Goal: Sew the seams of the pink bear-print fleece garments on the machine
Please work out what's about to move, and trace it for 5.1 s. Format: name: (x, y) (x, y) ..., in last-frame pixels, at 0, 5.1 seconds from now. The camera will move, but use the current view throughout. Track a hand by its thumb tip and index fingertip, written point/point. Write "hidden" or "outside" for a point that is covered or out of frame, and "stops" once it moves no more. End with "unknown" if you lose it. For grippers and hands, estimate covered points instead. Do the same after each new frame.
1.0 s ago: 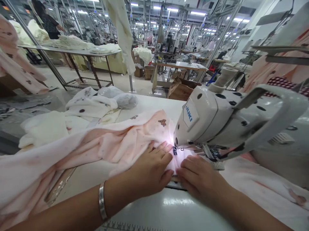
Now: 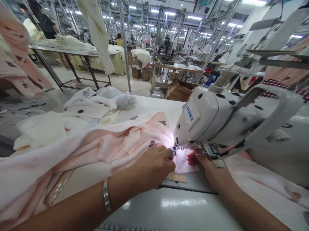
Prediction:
pink bear-print fleece garment: (121, 142) (96, 208)
left hand: (171, 166)/(171, 172) outside/(189, 229)
right hand: (196, 152)/(184, 156) outside/(254, 223)

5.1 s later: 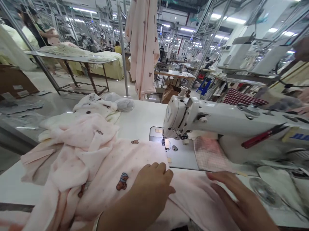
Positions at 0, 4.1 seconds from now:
pink bear-print fleece garment: (109, 173) (118, 156)
left hand: (170, 187)/(168, 183) (162, 171)/(165, 156)

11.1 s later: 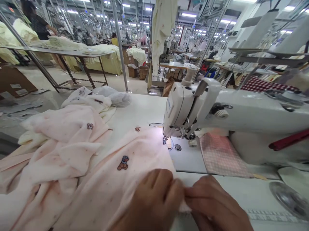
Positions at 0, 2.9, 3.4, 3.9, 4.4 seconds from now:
pink bear-print fleece garment: (101, 173) outside hidden (93, 192) (84, 166)

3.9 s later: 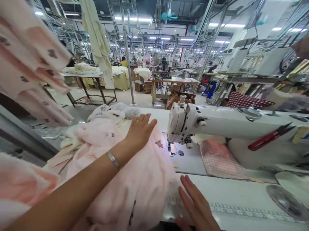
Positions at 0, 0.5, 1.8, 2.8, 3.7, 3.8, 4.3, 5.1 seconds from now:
pink bear-print fleece garment: (121, 176) (113, 161) (112, 165) (123, 146) (115, 144) (114, 147) (108, 144) (111, 155)
left hand: (150, 128)/(155, 126) (165, 160)/(167, 162) (166, 175)/(171, 170) (166, 155)/(169, 157) (162, 144)/(163, 136) (160, 154)/(164, 146) (128, 176)/(137, 158) (163, 169)/(162, 170)

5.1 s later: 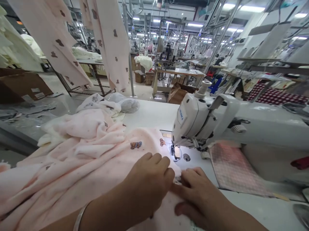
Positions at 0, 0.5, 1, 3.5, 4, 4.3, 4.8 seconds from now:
pink bear-print fleece garment: (97, 164) (108, 163) (113, 161) (112, 146) (115, 141) (113, 153) (106, 158)
left hand: (166, 184)/(165, 185) (169, 187)/(171, 188) (177, 187)/(178, 187) (173, 169)/(178, 161) (171, 156)/(172, 155) (145, 185)/(159, 167) (170, 172)/(174, 164)
right hand: (174, 206)/(168, 187) (188, 175)/(182, 179) (196, 171)/(192, 175) (189, 148)/(186, 148) (187, 148)/(190, 148) (184, 154)/(190, 157) (195, 159)/(191, 160)

